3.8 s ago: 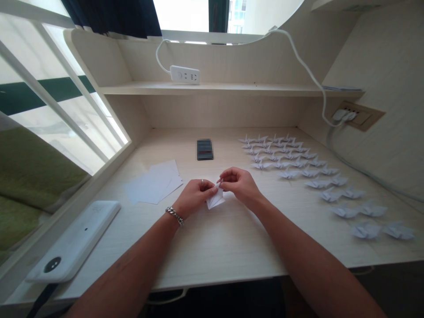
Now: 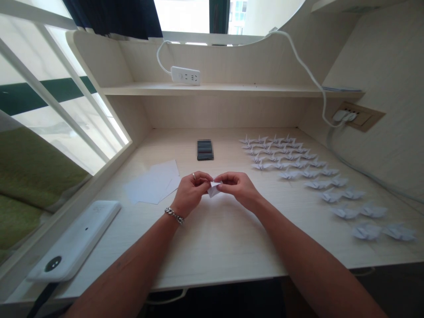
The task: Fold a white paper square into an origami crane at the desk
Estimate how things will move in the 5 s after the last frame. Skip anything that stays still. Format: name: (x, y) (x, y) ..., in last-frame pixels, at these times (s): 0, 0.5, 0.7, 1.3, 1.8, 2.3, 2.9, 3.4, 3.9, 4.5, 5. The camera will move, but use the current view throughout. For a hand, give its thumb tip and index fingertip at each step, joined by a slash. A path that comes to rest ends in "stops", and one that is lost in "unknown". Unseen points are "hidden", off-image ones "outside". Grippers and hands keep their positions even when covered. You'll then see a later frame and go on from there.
partly folded white origami paper: (213, 188) (214, 187) (216, 182) (213, 186) (215, 176) (213, 176) (212, 176) (211, 175) (213, 178) (210, 185) (209, 186)
left hand: (214, 184)/(213, 181) (218, 187)/(213, 176) (219, 188)/(215, 187) (211, 181)/(209, 186) (199, 169)/(198, 174) (212, 175)/(210, 171) (211, 177)/(210, 170) (207, 175)/(208, 171) (212, 179)/(209, 170) (215, 185)/(213, 177) (214, 184)/(214, 179)
right hand: (216, 186)/(215, 182) (216, 186)/(218, 178) (218, 182)/(217, 177) (215, 183)/(219, 191) (219, 177)/(216, 180) (216, 181)/(209, 174) (217, 181)/(209, 174) (219, 180)/(212, 170) (220, 174)/(217, 169) (218, 179)/(214, 176) (216, 181)/(214, 179)

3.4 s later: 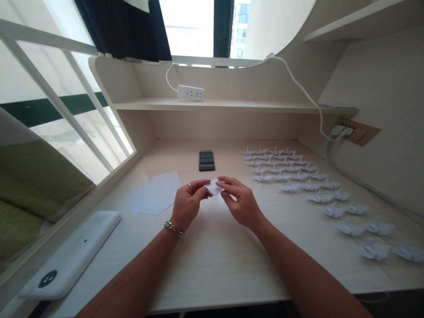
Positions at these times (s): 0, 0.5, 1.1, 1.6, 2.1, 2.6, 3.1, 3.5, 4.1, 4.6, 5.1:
partly folded white origami paper: (213, 187) (216, 191) (213, 198) (212, 198) (212, 196) (209, 194) (215, 195) stops
left hand: (210, 187)/(210, 183) (214, 191)/(212, 182) (218, 197)/(215, 189) (216, 197)/(216, 192) (215, 194)/(215, 193) (212, 192)/(211, 190) (216, 197)/(215, 187) (215, 199)/(218, 189) (217, 191)/(218, 192) (216, 192)/(218, 191) (218, 196)/(219, 188)
right hand: (222, 192)/(215, 182) (223, 187)/(219, 181) (220, 192)/(217, 188) (218, 193)/(217, 191) (219, 192)/(217, 193) (214, 197)/(215, 189) (222, 195)/(215, 189) (220, 196)/(214, 190) (221, 189)/(217, 191) (218, 194)/(216, 193) (216, 196)/(216, 194)

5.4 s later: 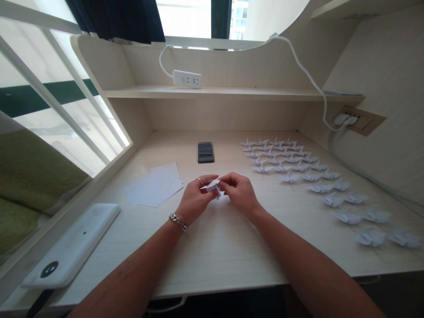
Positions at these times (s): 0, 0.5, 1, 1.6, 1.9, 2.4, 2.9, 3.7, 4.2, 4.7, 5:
partly folded white origami paper: (213, 186) (214, 185) (214, 185) (213, 185) (213, 187) (214, 187) (214, 187) (205, 182) (211, 186) (215, 185) (216, 186)
left hand: (223, 191)/(219, 179) (222, 190)/(218, 175) (224, 197)/(218, 175) (223, 193)/(218, 178) (220, 190)/(217, 179) (219, 189)/(219, 182) (218, 184)/(218, 184) (211, 177)/(207, 179) (217, 182)/(215, 184) (218, 184)/(215, 181) (220, 187)/(217, 182)
right hand: (218, 183)/(218, 183) (220, 180)/(219, 180) (220, 179)/(220, 180) (218, 182)/(219, 180) (218, 187)/(217, 182) (219, 186)/(219, 181) (217, 185)/(217, 182) (209, 195)/(214, 186) (215, 185)/(216, 182) stops

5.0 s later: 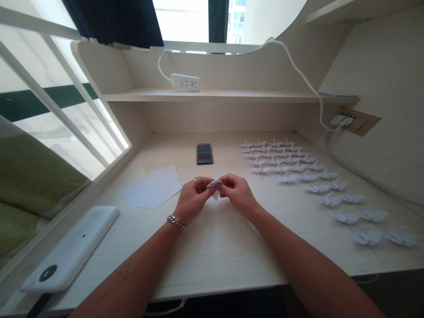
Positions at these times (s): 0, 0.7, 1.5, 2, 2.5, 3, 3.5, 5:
partly folded white origami paper: (215, 187) (218, 185) (215, 186) (215, 187) (215, 186) (213, 187) (218, 195) (218, 198)
left hand: (218, 188)/(215, 183) (214, 183)/(215, 183) (217, 185)/(212, 187) (216, 186)/(209, 189) (216, 185)/(212, 187) (216, 186)/(212, 188) (220, 195)/(216, 198) (221, 194)/(218, 198)

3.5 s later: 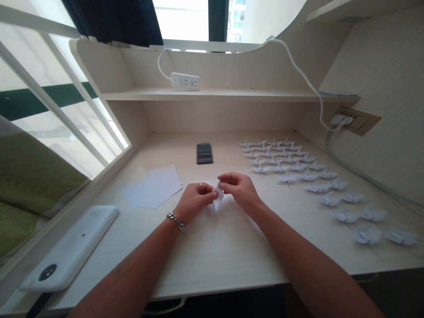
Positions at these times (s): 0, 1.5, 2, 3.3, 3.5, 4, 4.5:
partly folded white origami paper: (218, 194) (217, 198) (218, 197) (214, 186) (215, 184) stops
left hand: (220, 195)/(216, 198) (220, 194)/(217, 197) (220, 192)/(218, 198) (217, 186)/(214, 184) (217, 184)/(215, 182) (219, 184)/(215, 181) (221, 186)/(214, 179)

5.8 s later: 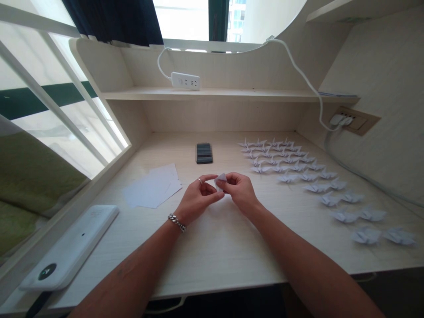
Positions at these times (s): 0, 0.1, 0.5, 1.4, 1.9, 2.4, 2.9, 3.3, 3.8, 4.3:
partly folded white origami paper: (221, 182) (219, 184) (217, 187) (219, 182) (215, 189) (215, 193) (215, 191) (211, 189) (213, 195) (215, 192)
left hand: (223, 194)/(218, 178) (219, 188)/(217, 180) (215, 186)/(214, 184) (219, 188)/(215, 189) (213, 186)/(211, 188) (214, 188)/(213, 186) (213, 186)/(208, 177) (216, 189)/(213, 187) (212, 188)/(211, 191) (213, 187)/(213, 190)
right hand: (216, 181)/(218, 182) (216, 182)/(218, 182) (216, 185)/(215, 183) (218, 182)/(223, 175) (215, 186)/(215, 190) (215, 189)/(214, 193) (215, 185)/(217, 190) (213, 186)/(216, 191) (213, 190)/(213, 194) (217, 189)/(216, 192)

